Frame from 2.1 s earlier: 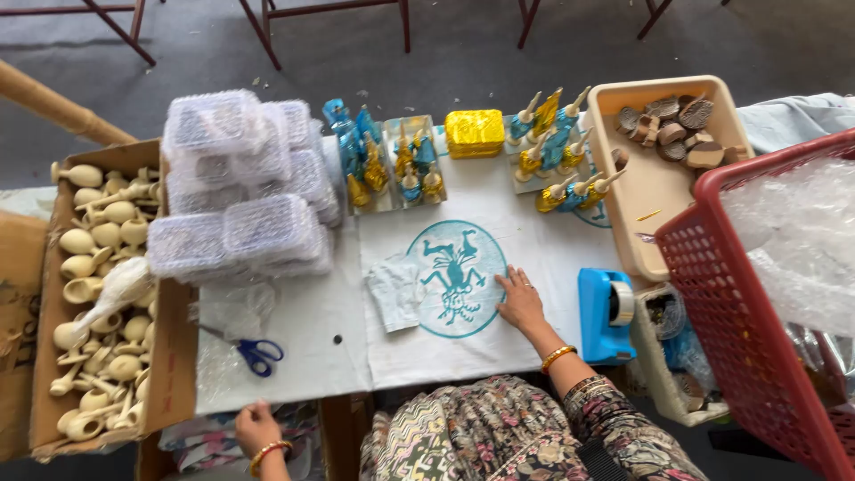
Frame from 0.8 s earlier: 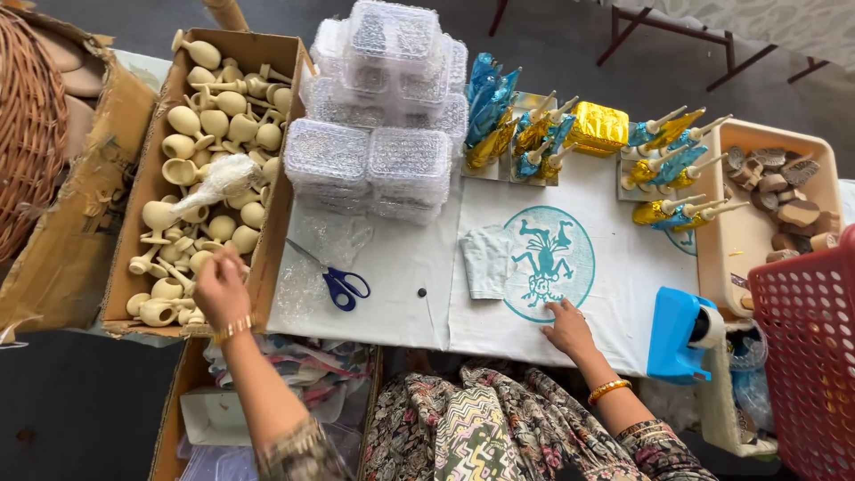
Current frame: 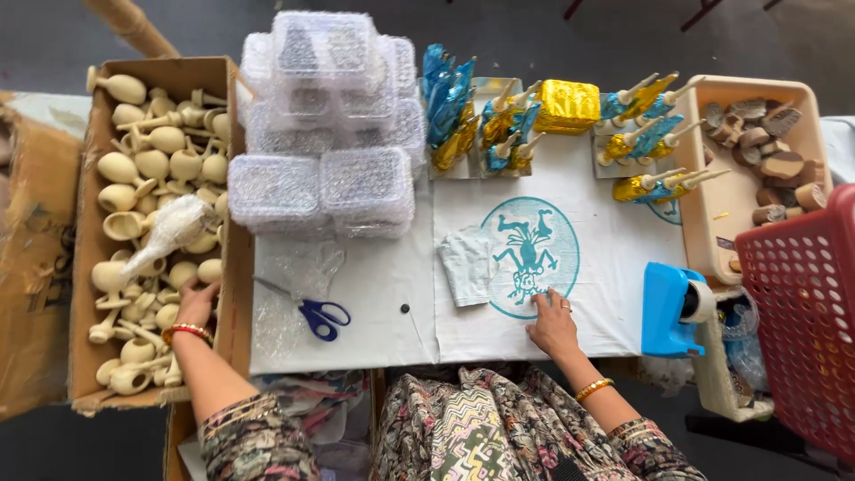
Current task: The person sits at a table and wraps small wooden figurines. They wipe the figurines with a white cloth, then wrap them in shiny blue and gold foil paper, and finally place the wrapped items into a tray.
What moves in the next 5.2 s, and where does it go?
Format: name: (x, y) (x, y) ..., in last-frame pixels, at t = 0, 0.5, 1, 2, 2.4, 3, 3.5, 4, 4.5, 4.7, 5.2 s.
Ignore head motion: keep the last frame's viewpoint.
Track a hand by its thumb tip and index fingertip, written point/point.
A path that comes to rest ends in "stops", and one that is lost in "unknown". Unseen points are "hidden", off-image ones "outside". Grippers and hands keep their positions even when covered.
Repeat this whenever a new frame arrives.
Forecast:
small wooden pot-shaped figurine: hidden hidden hidden hidden hidden (162, 258) (559, 298) (582, 256) (573, 255) (570, 260) (554, 256)
left hand: (224, 274)/(200, 272) (221, 288)/(206, 277) (214, 292)/(183, 289) (172, 288)/(176, 282) (181, 299)/(167, 306) (225, 305)/(205, 291) (527, 305)/(528, 294) (544, 268)/(556, 247) (548, 270)/(545, 246) (544, 273)/(541, 247) (482, 278)/(481, 253)
right hand: (528, 327)/(532, 298) (530, 325)/(535, 302) (532, 326)/(534, 305) (533, 304)/(537, 288) (536, 312)/(537, 295) (525, 307)/(526, 298) (526, 297)/(512, 278) (580, 264)/(580, 250) (578, 268)/(584, 254) (574, 272)/(581, 255) (579, 276)/(585, 254)

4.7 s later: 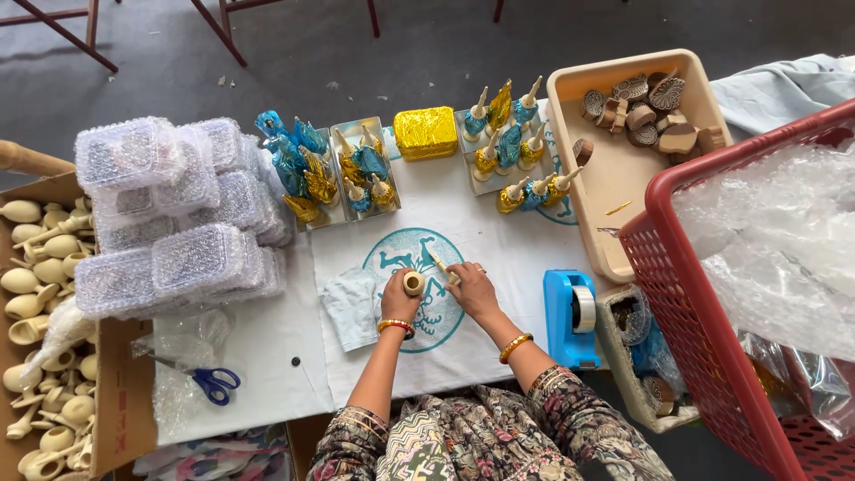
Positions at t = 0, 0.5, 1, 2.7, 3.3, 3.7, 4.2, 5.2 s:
small wooden pot-shaped figurine: (413, 283) (389, 283) stops
slender wooden stem piece: (445, 269) (442, 270) (417, 267) stops
pale white wiping cloth: (350, 307) (353, 301) (332, 304) (297, 303) stops
left hand: (422, 294)/(411, 269) (354, 313)/(344, 289) (327, 316)/(296, 290) unknown
right hand: (445, 288)/(448, 270) (450, 292)/(451, 269) (443, 303)/(445, 269) (457, 306)/(462, 276) (463, 309)/(465, 283) (467, 313)/(466, 296) (592, 286)/(592, 282) (516, 312)/(514, 304)

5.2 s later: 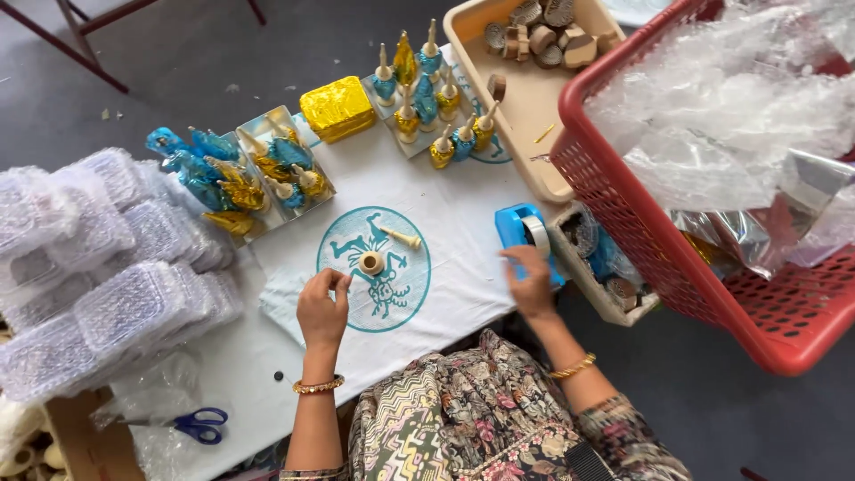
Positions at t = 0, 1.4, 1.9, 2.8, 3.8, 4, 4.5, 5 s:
small wooden pot-shaped figurine: (371, 263) (379, 265) (425, 276) (401, 286) (399, 286) (402, 283) (404, 272) (391, 319)
pale white wiping cloth: (282, 307) (431, 286) (423, 282) (397, 290) (393, 298) (395, 293) (404, 278) (413, 315)
left hand: (348, 277)/(342, 284) (395, 275)/(373, 257) (425, 290)/(404, 266) (381, 280)/(392, 289) (379, 283)/(402, 279) (357, 279)/(364, 263) (382, 309)/(366, 282) (404, 329)/(380, 310)
right hand: (507, 263)/(502, 255) (435, 293)/(432, 260) (413, 278)/(406, 257) (382, 298)/(386, 282) (380, 316)/(380, 287) (377, 309)/(388, 272) (403, 288)/(391, 268) (404, 349)/(383, 316)

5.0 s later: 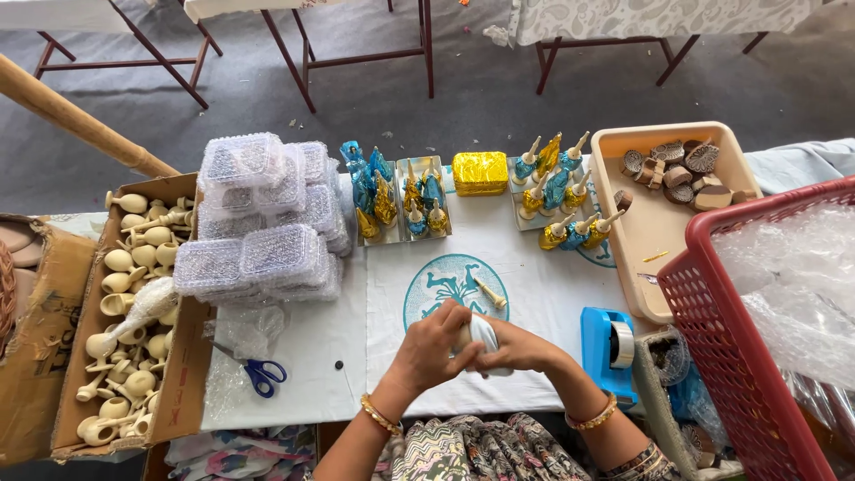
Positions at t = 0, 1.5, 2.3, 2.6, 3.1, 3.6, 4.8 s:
small wooden pot-shaped figurine: (464, 337) (442, 329) (454, 364) (448, 351) (437, 347) (415, 287) (420, 290)
slender wooden stem piece: (490, 294) (490, 294) (490, 294) (490, 294) (490, 294) hidden (455, 314)
pale white wiping cloth: (484, 341) (458, 339) (476, 390) (458, 348) (457, 343) (474, 282) (468, 316)
left hand: (481, 343)/(466, 319) (448, 318)/(444, 318) (466, 358)/(455, 348) (453, 328)/(444, 342) (440, 323)/(443, 349) (420, 290)/(410, 273) (458, 316)/(448, 322)
right hand: (468, 366)/(456, 333) (450, 349)/(450, 335) (454, 375)/(449, 377) (460, 353)/(459, 341) (457, 347)/(449, 327) (476, 303)/(483, 264) (467, 318)/(467, 312)

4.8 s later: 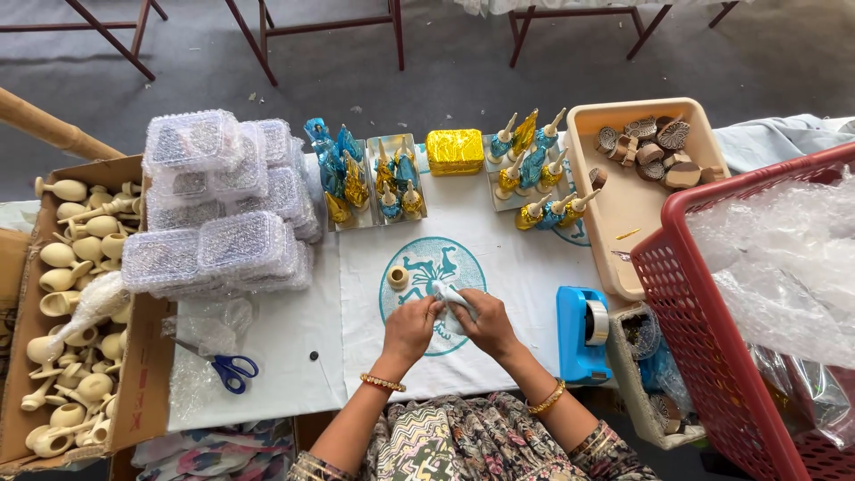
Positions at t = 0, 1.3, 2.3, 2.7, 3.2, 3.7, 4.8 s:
slender wooden stem piece: (440, 302) (460, 328) (460, 328) (460, 330) (462, 325) (465, 324) (475, 289)
pale white wiping cloth: (453, 303) (470, 306) (463, 308) (467, 311) (471, 311) (475, 307) (468, 319)
left hand: (442, 305)/(432, 310) (466, 329)/(458, 326) (465, 326)/(460, 333) (461, 325)/(462, 338) (462, 322)/(464, 333) (471, 321)/(466, 323) (457, 320)/(456, 313)
right hand: (452, 306)/(451, 299) (472, 306)/(475, 300) (475, 296)/(471, 305) (483, 300)/(475, 308) (488, 304)/(479, 313) (498, 293)/(485, 308) (486, 295)/(468, 296)

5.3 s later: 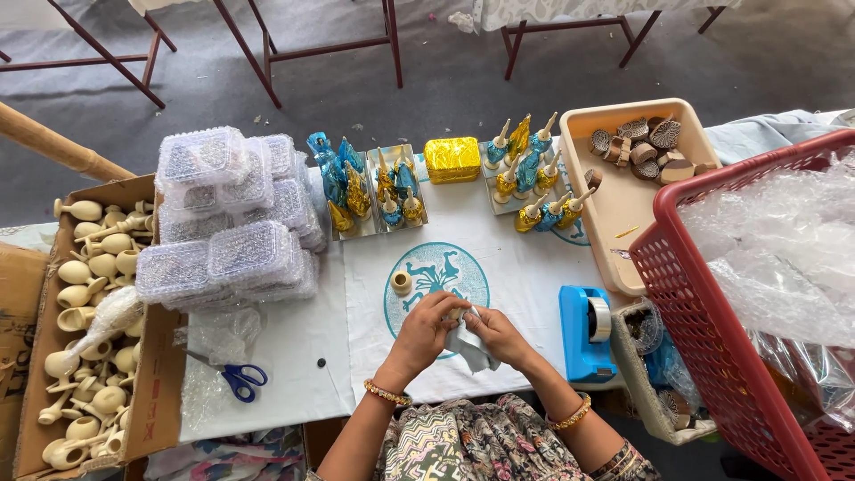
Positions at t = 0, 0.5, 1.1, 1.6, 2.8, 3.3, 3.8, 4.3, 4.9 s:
slender wooden stem piece: (454, 314) (448, 304) (440, 315) (428, 314) (427, 317) (419, 317) (394, 312) (403, 329) (424, 262)
pale white wiping cloth: (469, 343) (461, 318) (447, 327) (438, 293) (436, 334) (431, 332) (428, 329) (484, 283) (484, 283)
left hand: (451, 323)/(466, 306) (451, 309)/(451, 296) (437, 303)/(433, 310) (403, 295)/(416, 293) (415, 295)/(420, 293) (403, 298)/(408, 293) (370, 298)/(371, 293) (405, 322)/(403, 318) (380, 352)/(377, 339)
right hand: (466, 315)/(455, 322) (460, 309)/(457, 299) (446, 331)/(450, 324) (455, 298)/(447, 291) (434, 327)/(429, 317) (429, 329)/(425, 314) (428, 326)/(427, 314) (420, 341)/(411, 306) (427, 268)/(428, 259)

